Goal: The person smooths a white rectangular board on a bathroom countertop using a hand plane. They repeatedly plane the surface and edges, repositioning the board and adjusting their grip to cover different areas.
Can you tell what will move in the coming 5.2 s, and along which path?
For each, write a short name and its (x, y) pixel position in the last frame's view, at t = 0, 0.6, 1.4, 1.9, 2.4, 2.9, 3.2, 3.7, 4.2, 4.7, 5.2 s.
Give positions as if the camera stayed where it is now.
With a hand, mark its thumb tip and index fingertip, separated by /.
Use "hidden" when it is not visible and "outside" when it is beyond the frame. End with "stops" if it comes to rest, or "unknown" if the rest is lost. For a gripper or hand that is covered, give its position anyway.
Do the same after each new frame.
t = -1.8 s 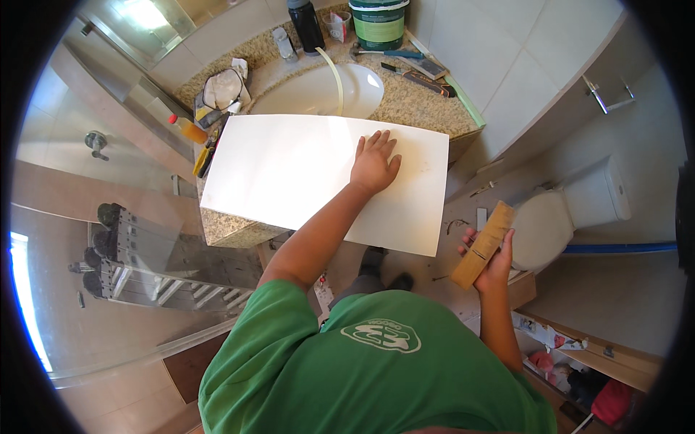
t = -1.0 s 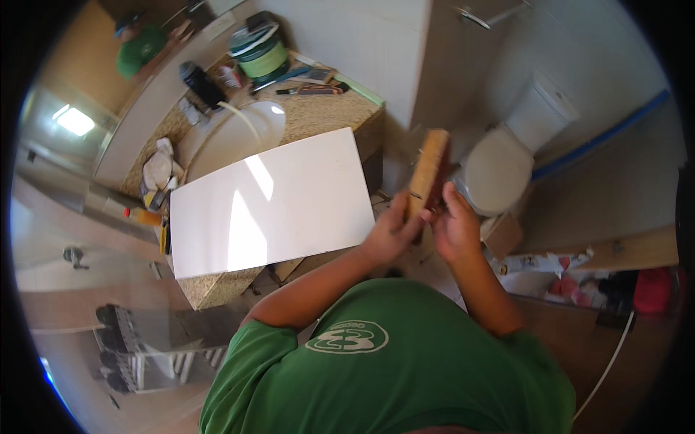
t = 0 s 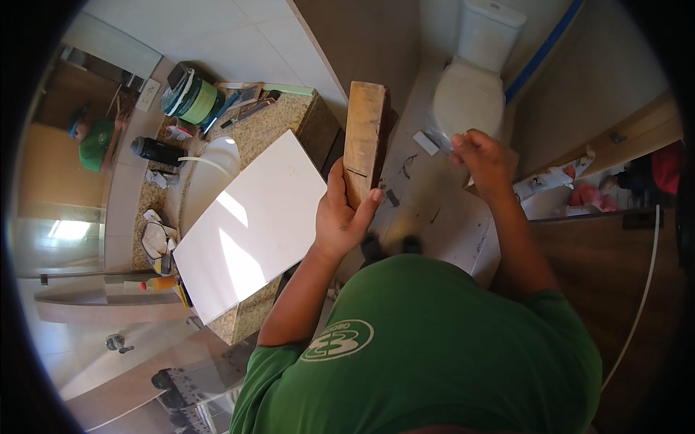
wooden hand plane: (366, 146) (414, 162) (278, 117) (256, 119) (258, 120) (253, 126) stops
left hand: (379, 191)/(347, 156) (415, 212)/(389, 173) (350, 315)/(357, 324) (347, 327)/(354, 331) (342, 329)/(352, 332) (339, 328)/(348, 331) (336, 323)/(344, 326) (331, 321)/(338, 325) (331, 324)/(337, 328) (332, 328)/(338, 331) (362, 333)/(368, 335)
right hand: (454, 143)/(452, 140) (413, 177)/(389, 176) (282, 117)/(298, 121) (258, 126)/(273, 112) (263, 129)/(277, 114) (381, 167)/(388, 162) (482, 281)/(488, 278) (448, 255)/(455, 251) (455, 272)/(462, 267) (474, 308)/(479, 303) (491, 253)/(493, 247)

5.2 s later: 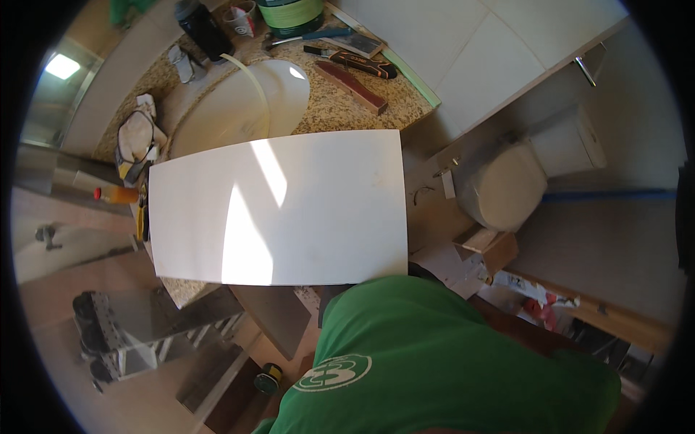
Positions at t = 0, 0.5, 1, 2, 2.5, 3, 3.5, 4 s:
claw hammer with blue handle: (309, 36) (309, 36) (301, 37) (330, 33) (420, 102) (423, 103) (427, 111) (361, 42)
left hand: (312, 336)/(316, 338) (267, 277)/(249, 268) (274, 168)/(250, 156) stops
right hand: (471, 334)/(472, 327) (439, 145)/(450, 151) (324, 37)/(323, 32) (350, 50)/(349, 51) (449, 110)/(432, 97) (451, 108)/(434, 100) (454, 116)/(437, 109) (371, 54)/(370, 47)

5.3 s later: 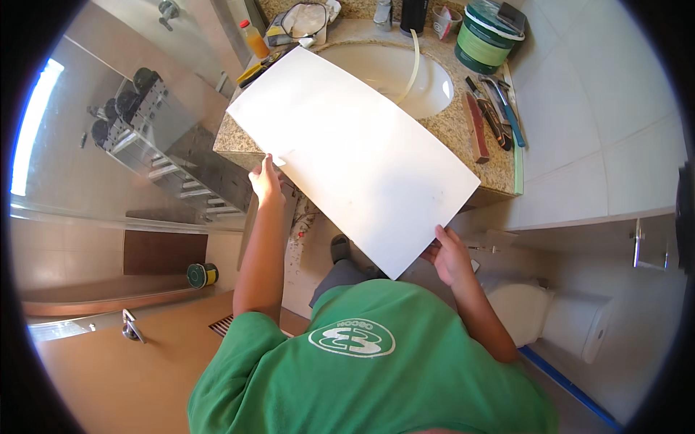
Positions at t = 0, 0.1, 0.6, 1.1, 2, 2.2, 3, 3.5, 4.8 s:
white rectangular board: (350, 155) (351, 154) (355, 153) (357, 153) (354, 152) (354, 152) (354, 152) (354, 152) (366, 150)
wooden hand plane: (477, 127) (477, 127) (477, 127) (477, 127) (477, 127) (477, 121) (515, 140) (472, 190) (470, 149)
left hand: (265, 152)/(258, 160) (271, 151)/(278, 161) (275, 153)/(280, 161) (298, 160)/(313, 157) (335, 134)/(317, 114) (357, 130)/(340, 109) (393, 133)/(393, 123) (474, 201)/(452, 144) (329, 169)/(310, 168)
right hand: (440, 229)/(433, 226) (434, 220)/(428, 219) (436, 219)/(430, 222) (441, 206)/(434, 200) (491, 152)/(492, 165) (473, 126)/(481, 137) (547, 166)/(500, 152) (481, 213)/(457, 196) (464, 159)/(468, 165)

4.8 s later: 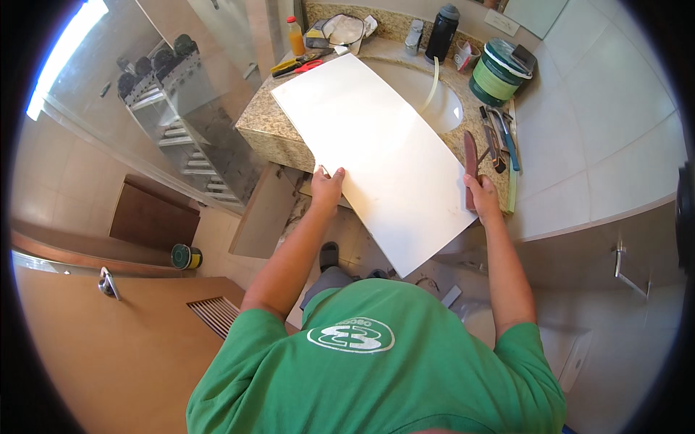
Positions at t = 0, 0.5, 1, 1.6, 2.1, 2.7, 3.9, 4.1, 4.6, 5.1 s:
white rectangular board: (378, 157) (371, 160) (375, 153) (363, 132) (355, 127) (363, 135) (379, 154) (384, 150) (390, 148) (390, 148)
wooden hand plane: (471, 168) (458, 160) (337, 126) (279, 86) (275, 80) (276, 82) (431, 119) (436, 117) (443, 115) (440, 110)
left hand: (342, 168)/(322, 166) (340, 176)/(313, 169) (361, 196)/(357, 186) (373, 209)/(368, 208) (372, 175)/(380, 161) (391, 162)/(398, 139) (351, 160)/(351, 173) (359, 153)/(356, 169) (374, 156)/(368, 170) (370, 159)/(366, 171)
right hand: (464, 177)/(467, 184) (450, 177)/(459, 177) (340, 144)/(358, 141) (279, 102)/(296, 92) (273, 96)/(292, 85) (277, 98)/(292, 89) (431, 123)/(436, 135) (433, 121)/(438, 132) (442, 116)/(444, 123) (436, 117)/(443, 125)

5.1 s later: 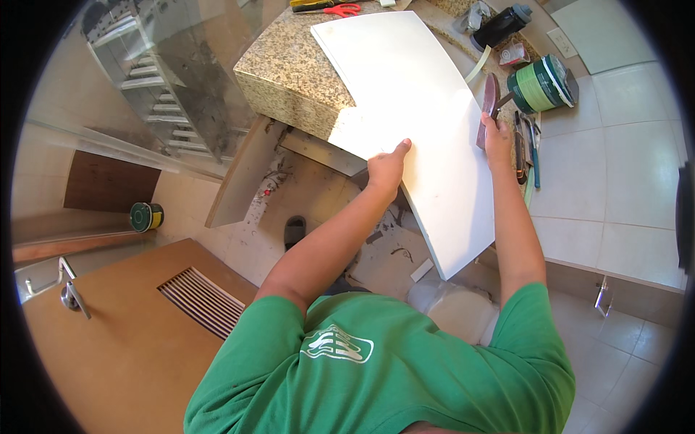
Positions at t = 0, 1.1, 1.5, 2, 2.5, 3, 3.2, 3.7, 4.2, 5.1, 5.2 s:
white rectangular board: (419, 128) (405, 140) stops
wooden hand plane: (490, 109) (309, 25) (309, 15) (299, 14) (302, 14) (316, 20) (315, 22) (336, 82) (355, 107) (403, 197) (408, 206)
left hand: (407, 143)/(395, 152) (410, 115)/(427, 77) (404, 124)/(429, 79) (405, 116)/(426, 71) (402, 116)/(425, 70) (396, 114)/(423, 67) (393, 111)/(422, 66) (388, 105)/(418, 62) (381, 90)/(416, 61) (374, 82)/(412, 58) (374, 80)/(412, 58)
right hand: (482, 113)/(482, 121) (307, 47)/(328, 42) (303, 35)/(321, 33) (299, 34)/(313, 29) (304, 38)/(315, 36) (309, 45)/(311, 43) (321, 55)/(323, 49) (344, 105)/(349, 95) (360, 135)/(368, 130) (400, 229)/(419, 216) (407, 239)/(425, 228)

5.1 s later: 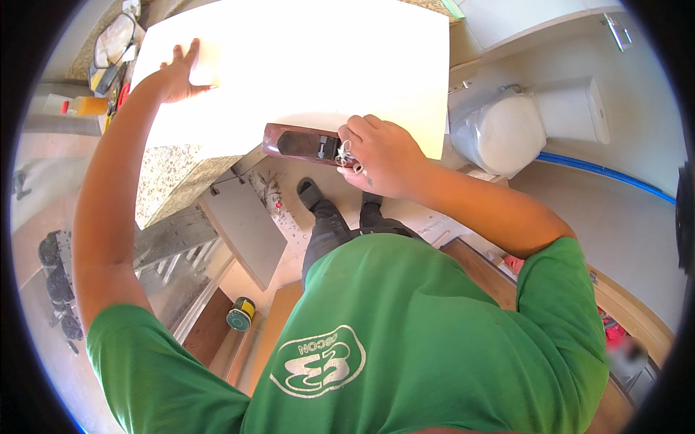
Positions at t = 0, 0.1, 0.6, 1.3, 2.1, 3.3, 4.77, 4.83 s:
wooden hand plane: (315, 146) (329, 147) (394, 152) (505, 162) (474, 182) (464, 170) (458, 220) (453, 220)
right hand: (347, 169)/(347, 143) (363, 169)/(364, 144) (425, 181)/(427, 152) (512, 186)/(499, 166) (488, 168)/(470, 181) (462, 195)/(480, 171) (469, 231)/(475, 228) (465, 236)/(471, 228)

